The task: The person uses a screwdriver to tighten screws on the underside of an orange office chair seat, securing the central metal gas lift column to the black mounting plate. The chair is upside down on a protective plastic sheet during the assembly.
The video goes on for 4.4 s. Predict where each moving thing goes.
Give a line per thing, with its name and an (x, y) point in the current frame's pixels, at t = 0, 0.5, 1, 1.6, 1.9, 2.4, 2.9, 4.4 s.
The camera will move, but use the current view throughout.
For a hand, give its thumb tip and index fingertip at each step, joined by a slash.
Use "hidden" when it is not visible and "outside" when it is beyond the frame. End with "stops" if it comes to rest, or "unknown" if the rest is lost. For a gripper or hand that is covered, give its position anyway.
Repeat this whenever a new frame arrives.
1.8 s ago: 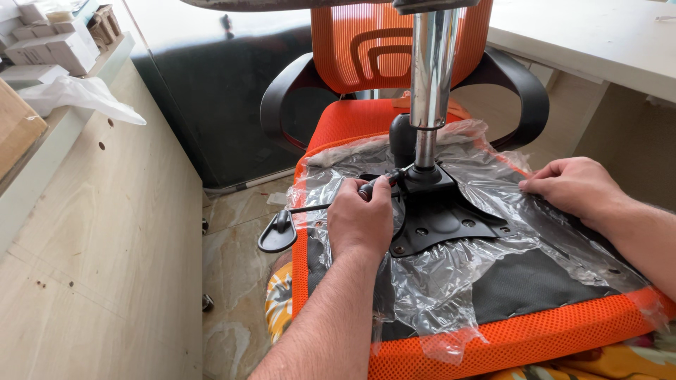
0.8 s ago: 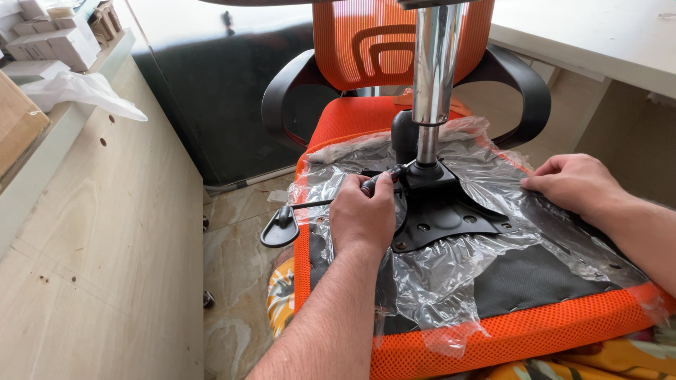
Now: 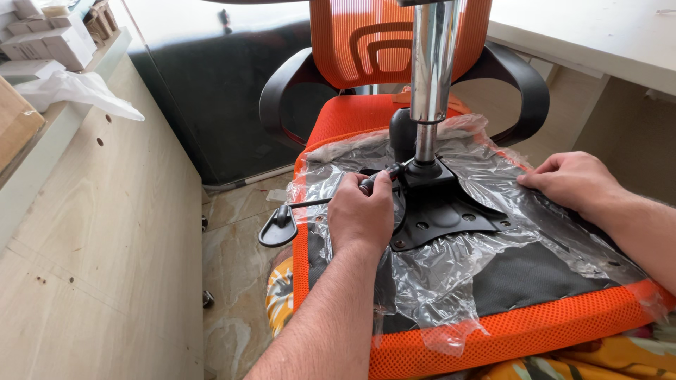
red and black screwdriver: (388, 174) (389, 175) (389, 173) (389, 173) (389, 174) (390, 172) (389, 173) (370, 176)
left hand: (383, 175)/(372, 187) (382, 175)/(371, 187) (382, 176)/(372, 187) (384, 175)/(372, 186) (383, 175)/(372, 187) (383, 175)/(372, 186) (383, 174)/(372, 186) (336, 176)/(345, 193)
right hand: (524, 183)/(532, 184) (523, 183)/(533, 185) (523, 182)/(533, 186) (524, 182)/(534, 187) (525, 180)/(535, 185) (525, 181)/(531, 184) (523, 181)/(535, 184) (474, 190)/(470, 160)

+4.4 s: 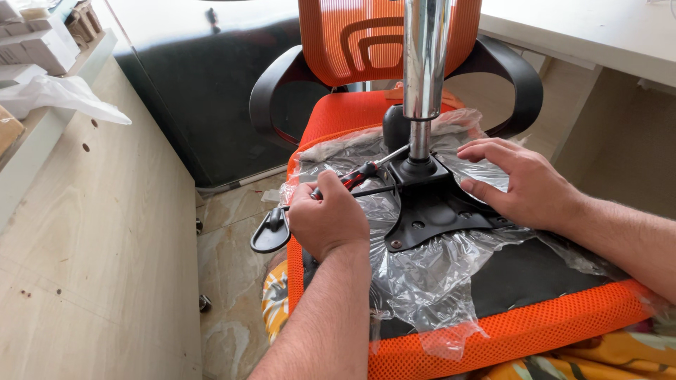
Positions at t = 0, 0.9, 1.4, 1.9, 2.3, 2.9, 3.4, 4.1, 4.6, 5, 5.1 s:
red and black screwdriver: (360, 174) (341, 159) (373, 170) (346, 160) (344, 163) (339, 166) (349, 174) (375, 173) (361, 167) (353, 174) (362, 180)
left hand: (325, 175)/(336, 192) (293, 178)/(317, 177) (318, 168)/(338, 183) (298, 176)/(317, 174) (300, 172)/(322, 178) (305, 171)/(321, 189) (301, 163)/(327, 197) (351, 152)/(350, 183) (327, 151)/(329, 169) (288, 157)/(309, 178) (298, 157)/(319, 181)
right hand: (466, 186)/(461, 155) (468, 184)/(470, 147) (482, 158)/(484, 132) (478, 169)/(477, 140) (475, 174)/(473, 148) (472, 180)/(470, 154) (473, 180)/(471, 156) (473, 182)/(469, 164) (473, 184)/(468, 168) (473, 181)/(469, 166) (475, 176)/(470, 166)

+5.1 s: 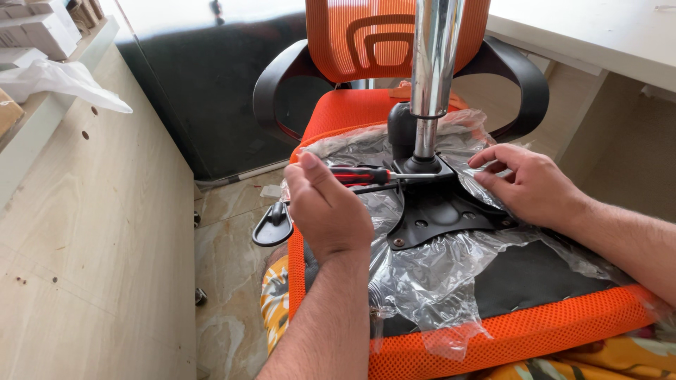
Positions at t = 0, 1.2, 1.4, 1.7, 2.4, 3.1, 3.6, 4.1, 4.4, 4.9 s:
red and black screwdriver: (369, 176) (429, 175) (466, 127) (581, 96) (565, 104) (551, 106) (550, 106) (543, 108) stops
left hand: (305, 151)/(325, 176) (408, 160)/(377, 170) (405, 163)/(377, 175) (402, 165)/(378, 178) (403, 172)/(382, 184) (406, 183)/(384, 186) (404, 186)/(384, 187) (404, 187)/(384, 187) (403, 188)/(387, 189) (406, 189)/(391, 195)
right hand: (480, 177)/(475, 166) (469, 187)/(459, 175) (495, 155)/(486, 145) (538, 131)/(536, 132) (541, 140)/(539, 142) (528, 146)/(533, 145) (530, 145)/(528, 148) (524, 148)/(522, 150) (524, 148)/(520, 150) (521, 153)/(528, 152)

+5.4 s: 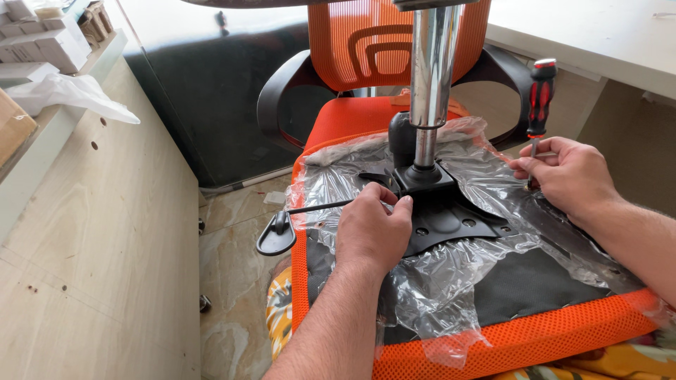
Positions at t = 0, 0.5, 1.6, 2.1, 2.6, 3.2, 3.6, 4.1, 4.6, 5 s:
red and black screwdriver: (538, 117) (545, 115) (543, 114) (536, 117) (536, 115) (532, 116) (540, 112) (554, 114) stops
right hand: (524, 159)/(523, 157) (523, 160)/(524, 160) (527, 155)/(524, 157) (522, 159)/(522, 161) (523, 159)/(522, 160) (526, 157)/(521, 159) (529, 153)/(526, 158) (533, 147)/(527, 153) stops

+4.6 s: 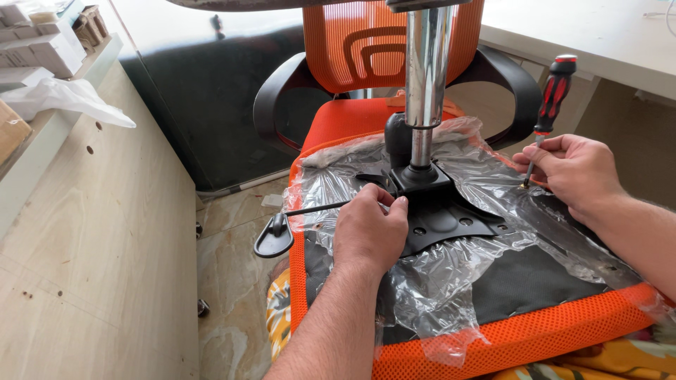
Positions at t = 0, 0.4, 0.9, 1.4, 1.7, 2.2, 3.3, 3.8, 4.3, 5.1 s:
red and black screwdriver: (547, 115) (545, 114) (549, 115) (556, 114) (556, 114) (540, 114) (542, 115) (538, 113) (508, 100) (504, 82)
right hand: (528, 148)/(527, 151) (529, 148)/(520, 153) (527, 149)/(532, 153) (535, 146)/(529, 152) (536, 145)/(527, 151) (518, 152)/(525, 154) (520, 153)/(523, 156) (524, 149)/(521, 151) (503, 142)/(497, 138) (492, 125)/(485, 125)

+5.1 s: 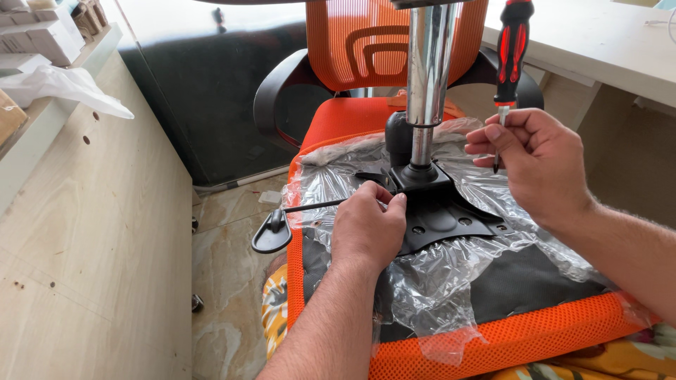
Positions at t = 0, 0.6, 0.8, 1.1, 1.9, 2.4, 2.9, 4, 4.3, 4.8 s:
red and black screwdriver: (507, 82) (493, 100) (498, 98) (500, 98) (501, 91) (499, 97) (506, 78) (555, 112) (544, 115) (549, 112)
right hand: (494, 125)/(487, 125) (486, 140)/(477, 141) (490, 137)/(482, 139) (490, 139)/(483, 140) (490, 133)/(483, 134) (489, 136)/(482, 138) (495, 122)/(489, 123) (541, 141)/(531, 143) (534, 145)/(524, 148) (534, 145)/(528, 146)

